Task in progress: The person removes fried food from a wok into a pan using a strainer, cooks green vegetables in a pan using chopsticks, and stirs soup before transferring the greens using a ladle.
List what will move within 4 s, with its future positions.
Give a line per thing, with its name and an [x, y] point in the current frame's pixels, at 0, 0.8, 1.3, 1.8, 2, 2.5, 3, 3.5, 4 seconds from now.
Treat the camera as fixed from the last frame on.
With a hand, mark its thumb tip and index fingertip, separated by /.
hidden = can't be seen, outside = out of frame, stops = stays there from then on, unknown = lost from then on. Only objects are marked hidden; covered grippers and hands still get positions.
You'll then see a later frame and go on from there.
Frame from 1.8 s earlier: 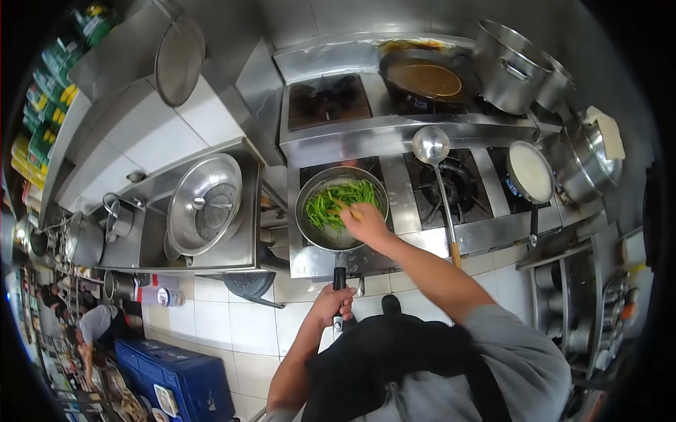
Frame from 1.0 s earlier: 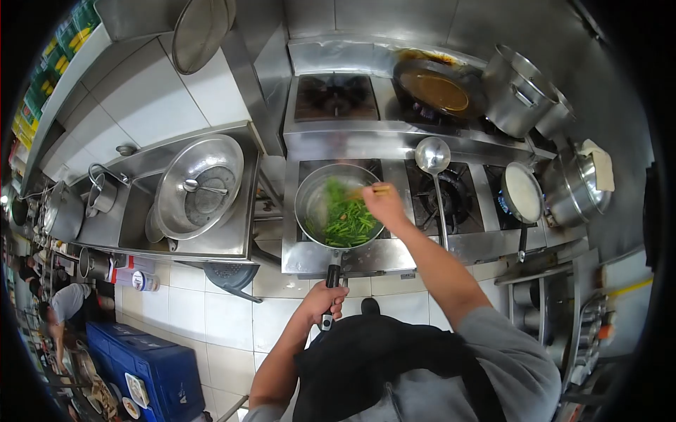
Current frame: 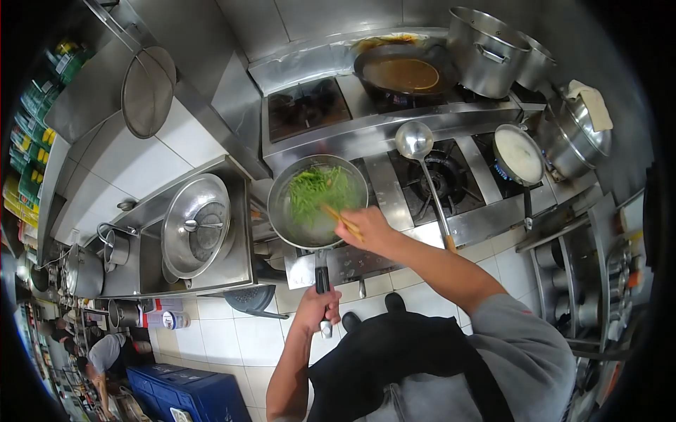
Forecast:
frying pan of greens: [318, 202] [323, 217] [317, 215] [324, 215] [323, 216] [318, 217] [327, 213] [327, 214] [326, 208]
wooden chopsticks: [342, 220] [345, 212] [344, 213] [356, 212] [336, 206] [319, 227] [344, 203] [365, 193] [357, 216]
green vegetables: [320, 192] [335, 219] [322, 189] [327, 208] [329, 209] [338, 206] [332, 206] [336, 210] [329, 207]
left hand: [339, 300]/[331, 301] [347, 297]/[340, 301] [336, 307]/[328, 315] [347, 301]/[340, 303] [348, 294]/[342, 297] [339, 289]/[337, 295] [337, 288]/[342, 292] [323, 320]/[339, 321] [338, 286]/[348, 289]
right hand: [340, 227]/[349, 227] [343, 220]/[350, 222] [339, 222]/[349, 223] [349, 215]/[356, 217] [336, 211]/[342, 215] [324, 222]/[331, 224] [339, 205]/[344, 209] [355, 202]/[359, 197] [359, 225]/[369, 226]

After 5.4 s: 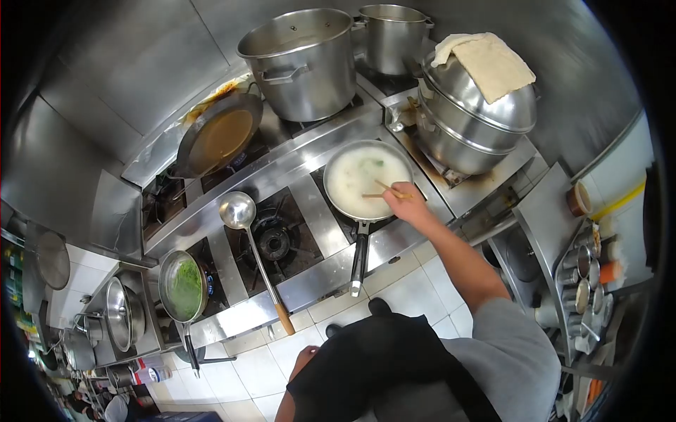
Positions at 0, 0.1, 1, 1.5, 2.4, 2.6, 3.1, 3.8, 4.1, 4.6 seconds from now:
wooden chopsticks: [384, 191] [380, 186] [387, 174] [408, 216] [245, 304] [241, 301] [236, 300] [245, 315] stops
steel ladle with wooden handle: hidden hidden hidden hidden [254, 248] [251, 247] [333, 204] [410, 181] [405, 207] [417, 206]
left hand: [321, 351]/[320, 350] [316, 359]/[314, 358] [305, 356]/[303, 357] [307, 372]/[305, 373] [251, 330]/[248, 329] [248, 328]/[235, 322] [257, 322]/[245, 315] [382, 259]/[378, 271] stops
right hand: [386, 192]/[393, 198] [380, 186]/[389, 192] [393, 170]/[398, 175] [401, 214]/[410, 218] [271, 297]/[284, 291] [268, 292]/[274, 291] [385, 276]/[382, 267] [458, 222]/[455, 211] [461, 247]/[457, 239] [464, 247]/[463, 241]

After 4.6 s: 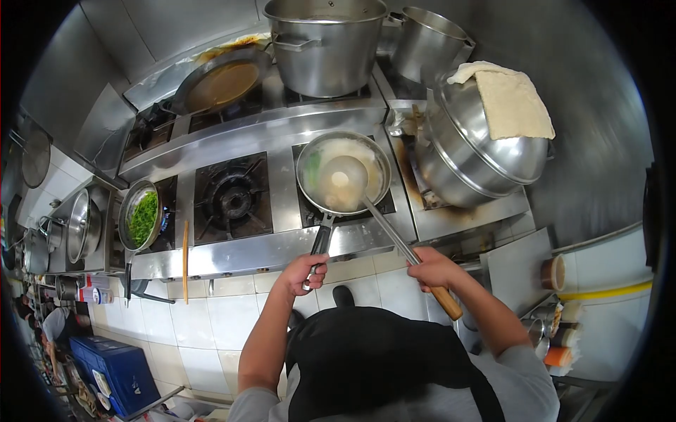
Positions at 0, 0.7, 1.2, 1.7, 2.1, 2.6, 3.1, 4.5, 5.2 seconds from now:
steel ladle with wooden handle: [376, 214] [392, 183] [387, 187] [376, 205] [382, 171] [377, 203] [381, 170] [387, 187] [384, 212]
right hand: [410, 273]/[412, 267] [433, 239]/[434, 229] [421, 237]/[424, 225] [421, 261]/[422, 249] [422, 222]/[422, 212] [423, 261]/[421, 251] [420, 228]/[421, 212] [423, 242]/[424, 229] [413, 269]/[415, 265]

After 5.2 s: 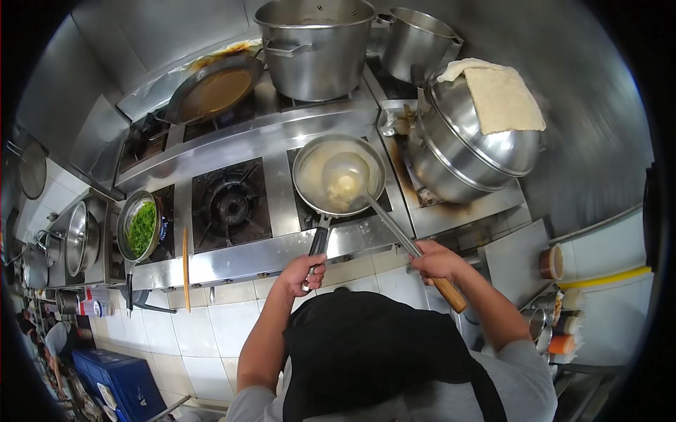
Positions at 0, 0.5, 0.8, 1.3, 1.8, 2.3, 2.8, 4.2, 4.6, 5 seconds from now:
frying pan of greens: [138, 226] [138, 226] [138, 226] [138, 226] [138, 226] [138, 226] [138, 226] [139, 228] [130, 238] [126, 232]
wooden chopsticks: [186, 269] [186, 269] [186, 269] [186, 269] [186, 269] [186, 269] [172, 265] [137, 226] [125, 240] [122, 254]
steel ladle with wooden handle: [380, 211] [389, 203] [390, 177] [375, 184] [233, 203] [241, 190] stops
left hand: [324, 256]/[318, 265] [323, 255]/[318, 264] [315, 249]/[323, 260] [275, 345]/[276, 346] [252, 351]/[252, 351] [190, 365]/[195, 366] [181, 339]/[185, 340] [124, 295]/[126, 295] [119, 298]/[116, 304] [120, 300]/[117, 306]
right hand: [412, 265]/[414, 261] [416, 262]/[419, 257] [427, 248]/[431, 238] [394, 245]/[396, 240] [235, 248]/[236, 247] [186, 294]/[177, 286] [166, 273]/[168, 267] [124, 229]/[131, 232] [111, 240]/[119, 240] [112, 256]/[118, 256]

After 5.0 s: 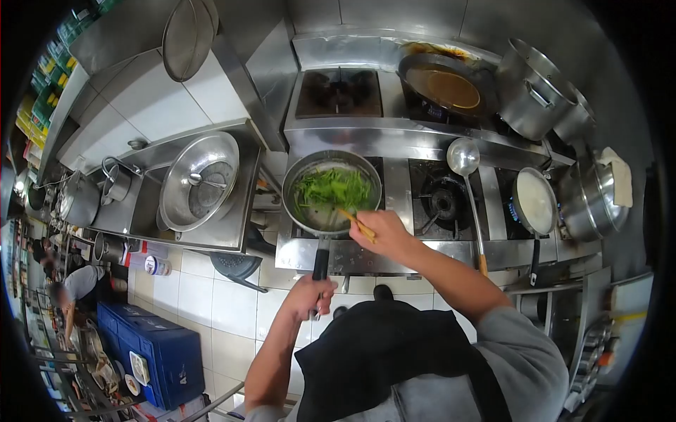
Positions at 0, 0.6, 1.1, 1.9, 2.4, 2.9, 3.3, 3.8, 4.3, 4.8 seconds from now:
wooden chopsticks: [356, 223] [374, 194] [342, 208] [356, 197] [364, 198] [394, 179] [393, 166] [364, 185] [385, 187] [391, 165]
green vegetables: [334, 190] [335, 202] [328, 205] [345, 199] [335, 202] [337, 201] [334, 201] stops
right hand: [353, 223]/[365, 225] [366, 193]/[374, 195] [340, 205]/[346, 203] [353, 193]/[358, 200] [374, 190]/[375, 195] [408, 178]/[410, 184] [414, 163]/[415, 170] [365, 178]/[367, 185] [398, 182]/[400, 188] [409, 164]/[411, 171]

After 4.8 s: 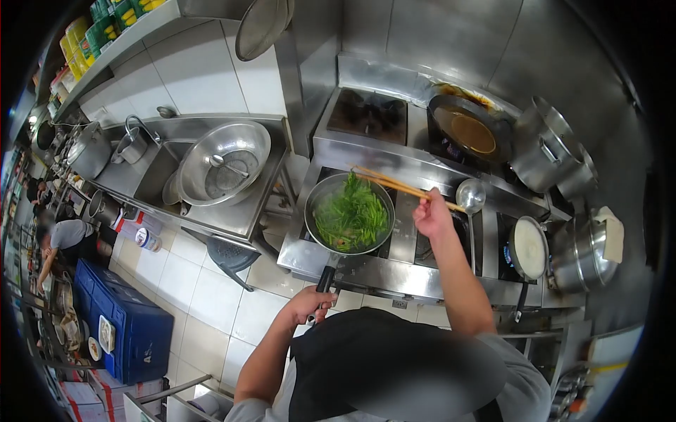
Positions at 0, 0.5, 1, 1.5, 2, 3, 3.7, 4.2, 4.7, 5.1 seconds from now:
wooden chopsticks: [409, 189] [429, 188] [382, 214] [416, 200] [380, 212] [379, 200] [353, 241] [379, 223] [376, 203] [377, 211]
green vegetables: [351, 213] [349, 215] [347, 216] [347, 216] [343, 217] [342, 216] [347, 213] [350, 206] [337, 219] [336, 217]
right hand: [427, 190]/[427, 196] [439, 182]/[437, 192] [394, 208]/[395, 212] [418, 197]/[419, 208] [393, 207]/[394, 212] [384, 192]/[386, 202] [348, 237]/[357, 241] [373, 223]/[379, 228] [380, 197]/[380, 207] [391, 206]/[392, 212]

